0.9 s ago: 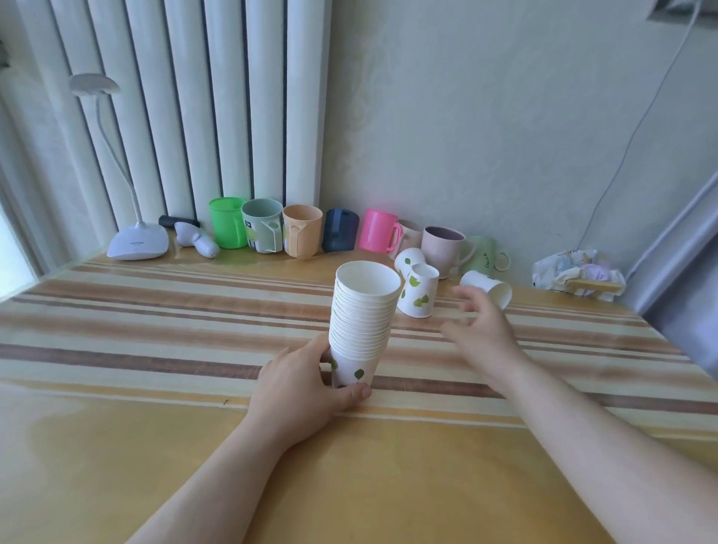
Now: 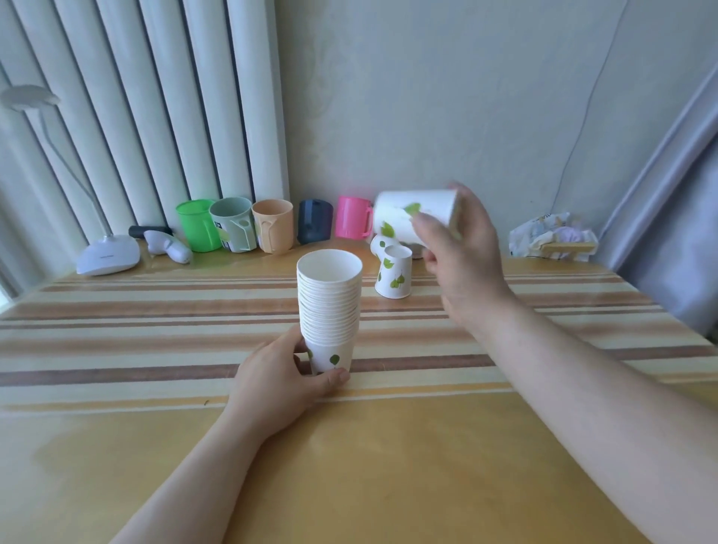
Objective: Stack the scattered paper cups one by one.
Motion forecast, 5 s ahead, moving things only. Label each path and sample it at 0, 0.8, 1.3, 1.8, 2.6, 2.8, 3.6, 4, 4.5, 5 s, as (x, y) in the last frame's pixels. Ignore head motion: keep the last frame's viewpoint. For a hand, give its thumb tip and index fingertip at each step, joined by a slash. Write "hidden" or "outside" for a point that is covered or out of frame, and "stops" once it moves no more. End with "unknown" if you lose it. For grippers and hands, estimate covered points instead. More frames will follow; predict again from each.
white paper cup with green leaves: (394, 271) (392, 271) (392, 278) (388, 303) (340, 244) hidden hidden hidden hidden hidden
white paper cup with green leaves: (381, 245) (381, 245) (381, 245) (381, 245) (381, 245) (381, 245) (369, 241) (392, 262) (409, 202) (334, 221)
right hand: (414, 222)/(434, 203) (399, 281)/(398, 241) (399, 274)/(406, 264) (385, 324)/(393, 306) (327, 294)/(333, 235) (392, 308)/(374, 271) (372, 250)/(391, 247) (379, 298)/(391, 268) (377, 225)/(386, 215) (316, 293)/(325, 245)

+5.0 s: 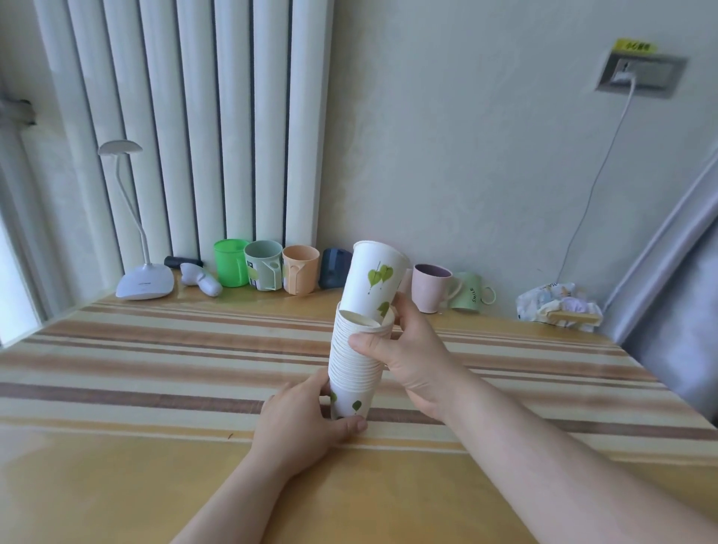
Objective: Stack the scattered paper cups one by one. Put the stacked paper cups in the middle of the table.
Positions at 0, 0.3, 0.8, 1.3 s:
stack of white paper cups: (357, 365) (358, 358) (366, 355) (405, 336)
white paper cup with green leaves: (372, 280) (362, 302) hidden hidden
left hand: (364, 418)/(342, 386) (363, 418)/(342, 387) (360, 428)/(352, 390) (372, 433)/(364, 396)
right hand: (352, 342)/(360, 298) (355, 282)/(379, 250) (344, 425)/(358, 380) (382, 387)/(399, 366)

